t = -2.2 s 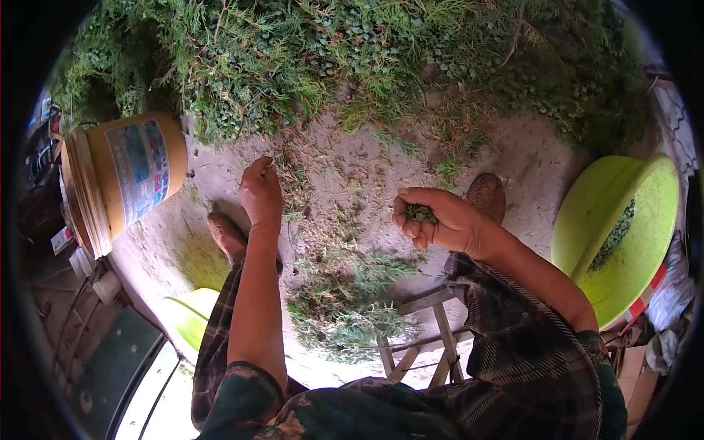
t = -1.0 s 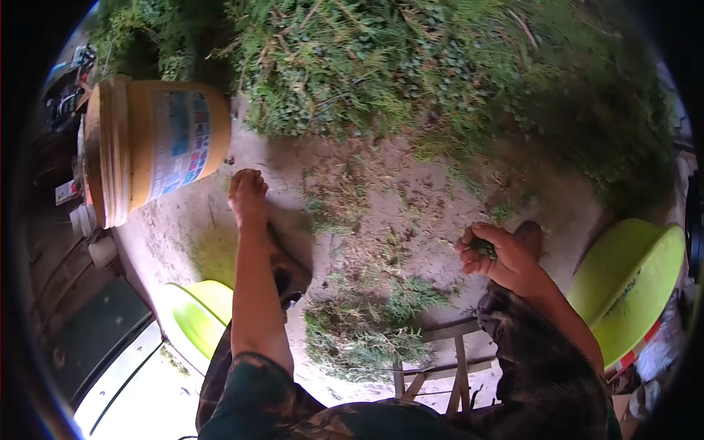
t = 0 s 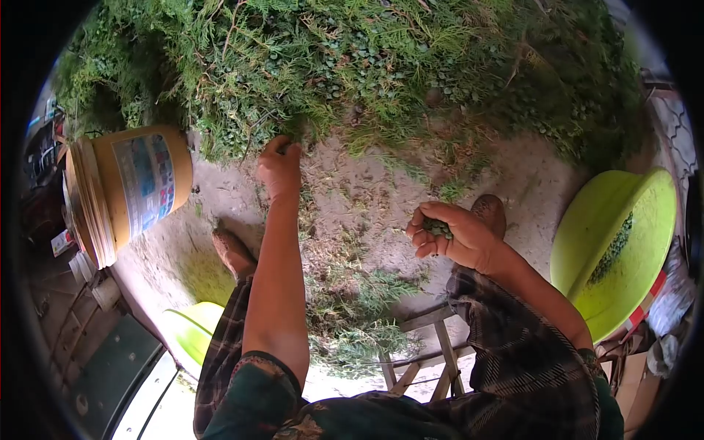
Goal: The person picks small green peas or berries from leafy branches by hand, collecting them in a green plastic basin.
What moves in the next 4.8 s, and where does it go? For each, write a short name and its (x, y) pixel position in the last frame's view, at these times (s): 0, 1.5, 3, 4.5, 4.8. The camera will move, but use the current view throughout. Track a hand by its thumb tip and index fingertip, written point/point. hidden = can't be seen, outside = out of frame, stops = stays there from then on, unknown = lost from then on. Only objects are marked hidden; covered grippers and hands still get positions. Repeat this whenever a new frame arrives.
handful of small green berries: (437, 228) (438, 228) (433, 224) (415, 218) (617, 249)
left hand: (292, 144)/(287, 138) (365, 175)/(384, 155) (290, 172)/(292, 161) (320, 219)/(321, 207) (308, 247)/(312, 246)
right hand: (428, 204)/(418, 221) (427, 204)/(417, 221) (426, 200)/(414, 219) (420, 184)/(393, 207) (624, 216)/(614, 200)

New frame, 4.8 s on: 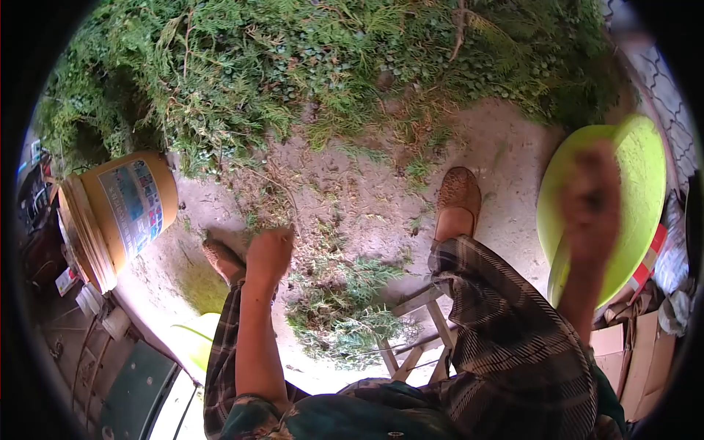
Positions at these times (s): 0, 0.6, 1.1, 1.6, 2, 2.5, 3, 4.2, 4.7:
left hand: (286, 243)/(291, 242) (265, 184)/(261, 185) (257, 166)/(258, 165) (269, 188)/(267, 185) (227, 182)/(219, 179) (219, 170)/(211, 172) (294, 196)/(296, 189) (232, 175)/(230, 170) (354, 212)/(355, 205)
right hand: (595, 163)/(581, 148) (408, 185)/(409, 189) (374, 211)/(370, 211) (368, 190)/(365, 216) (381, 186)/(373, 202) (387, 187)/(378, 199) (370, 188)/(361, 208) (380, 188)/(380, 207) (376, 191)/(365, 202)

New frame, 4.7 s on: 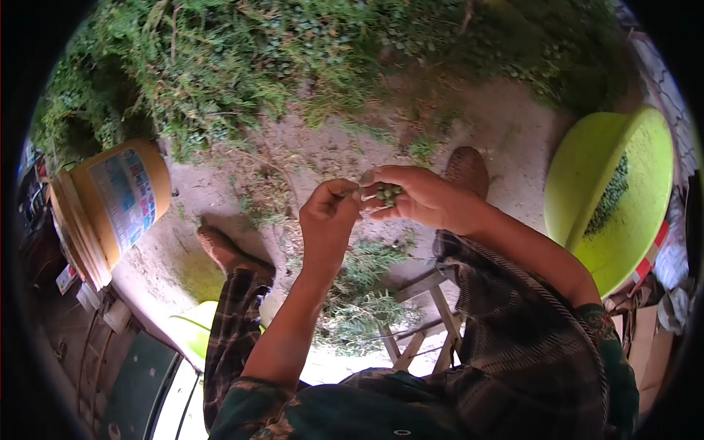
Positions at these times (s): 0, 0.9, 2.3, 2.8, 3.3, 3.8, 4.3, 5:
handful of small green berries: (387, 194) (404, 200) (644, 219) hidden hidden hidden hidden hidden
handful of small green berries: hidden hidden hidden hidden hidden hidden (310, 157) (396, 160)
small green cypress sprig: hidden hidden hidden hidden (383, 200) (358, 186) stops
left hand: (355, 194)/(356, 186) (370, 180)/(370, 173) (393, 249)/(393, 246) (392, 252)/(392, 247) (367, 209)/(363, 204) (250, 142)/(236, 133) (310, 164)/(306, 141) (321, 181)/(325, 174)
right hand: (379, 171)/(366, 183) (380, 182)/(383, 192) (643, 171)/(634, 183) (451, 184)/(442, 178) (380, 161)/(372, 176) (383, 161)/(379, 171) (371, 136)/(357, 148) (385, 143)/(377, 154)

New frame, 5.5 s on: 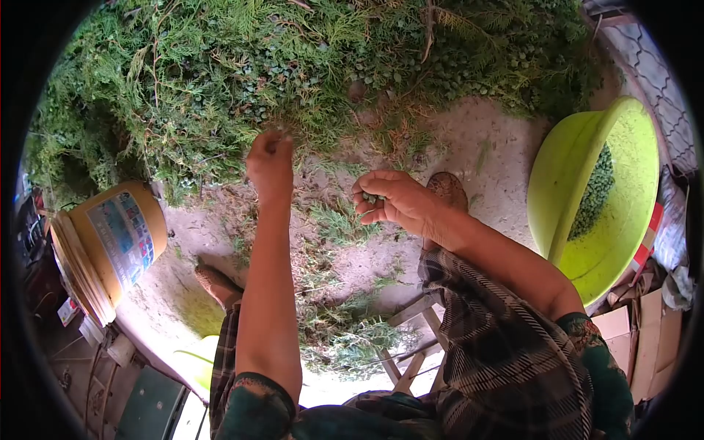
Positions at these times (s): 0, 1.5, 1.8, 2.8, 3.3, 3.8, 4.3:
handful of small green berries: (372, 199) (372, 222) (378, 220) (369, 214) (375, 224) (375, 225) hidden
left hand: (289, 138)/(283, 134) (240, 180)/(231, 170) (233, 186)/(229, 176) (282, 185)/(279, 178) (251, 196)/(247, 190) (259, 194)/(260, 190) (316, 203)/(318, 201)
right hand: (364, 180)/(357, 190) (352, 204)/(355, 220) (358, 203)/(358, 211) (355, 191)/(349, 209) (355, 202)/(356, 216) (351, 205)/(349, 217) (332, 215)/(338, 224)

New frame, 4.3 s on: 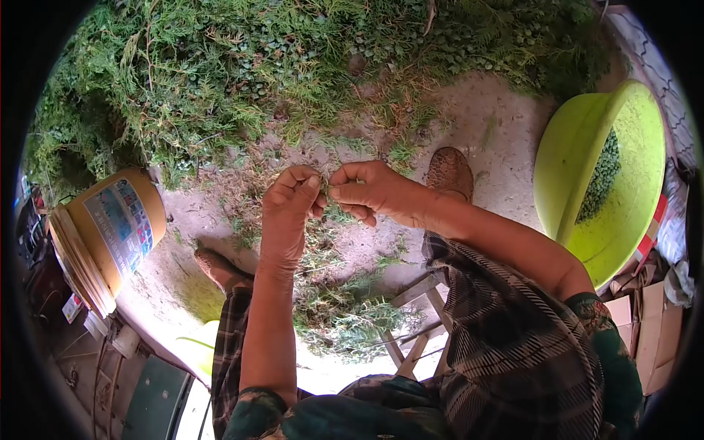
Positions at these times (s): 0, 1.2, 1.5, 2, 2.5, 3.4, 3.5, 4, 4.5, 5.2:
handful of small green berries: hidden hidden (367, 204) (350, 202) (368, 202) (368, 204) (371, 204) (357, 188) (534, 182) hidden
left hand: (315, 177)/(318, 175) (322, 179)/(332, 180) (334, 182)/(336, 176) (296, 200)/(296, 190) (254, 193)/(254, 186) (205, 160)/(202, 158) (213, 164)/(213, 163) (306, 195)/(317, 188) (267, 197)/(264, 191) (274, 166)/(269, 158)
right hand: (332, 188)/(338, 199) (340, 193)/(339, 202) (344, 183)/(346, 195) (349, 207)/(342, 215) (351, 179)/(347, 196) (351, 181)/(350, 199) (351, 181)/(350, 198) (349, 160)/(336, 181) (542, 142)/(535, 154) (356, 171)/(351, 178)

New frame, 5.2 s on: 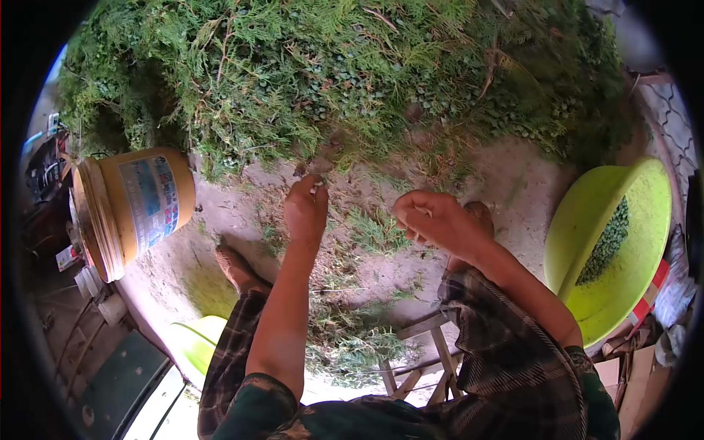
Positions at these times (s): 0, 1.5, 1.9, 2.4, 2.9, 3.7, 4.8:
handful of small green berries: (317, 187) (359, 212) (377, 213) (376, 211) (390, 215) (419, 223) (405, 221)
left hand: (322, 187)/(319, 179) (351, 208)/(362, 197) (370, 204)/(386, 197) (388, 210)/(389, 199) (357, 190)/(374, 188) (272, 171)/(260, 162) (379, 213)/(387, 192)
right hand: (404, 211)/(397, 215) (386, 204)/(372, 200) (392, 204)/(386, 210) (404, 200)/(399, 209) (414, 210)/(405, 216) (408, 196)/(410, 216) (406, 193)/(393, 207)

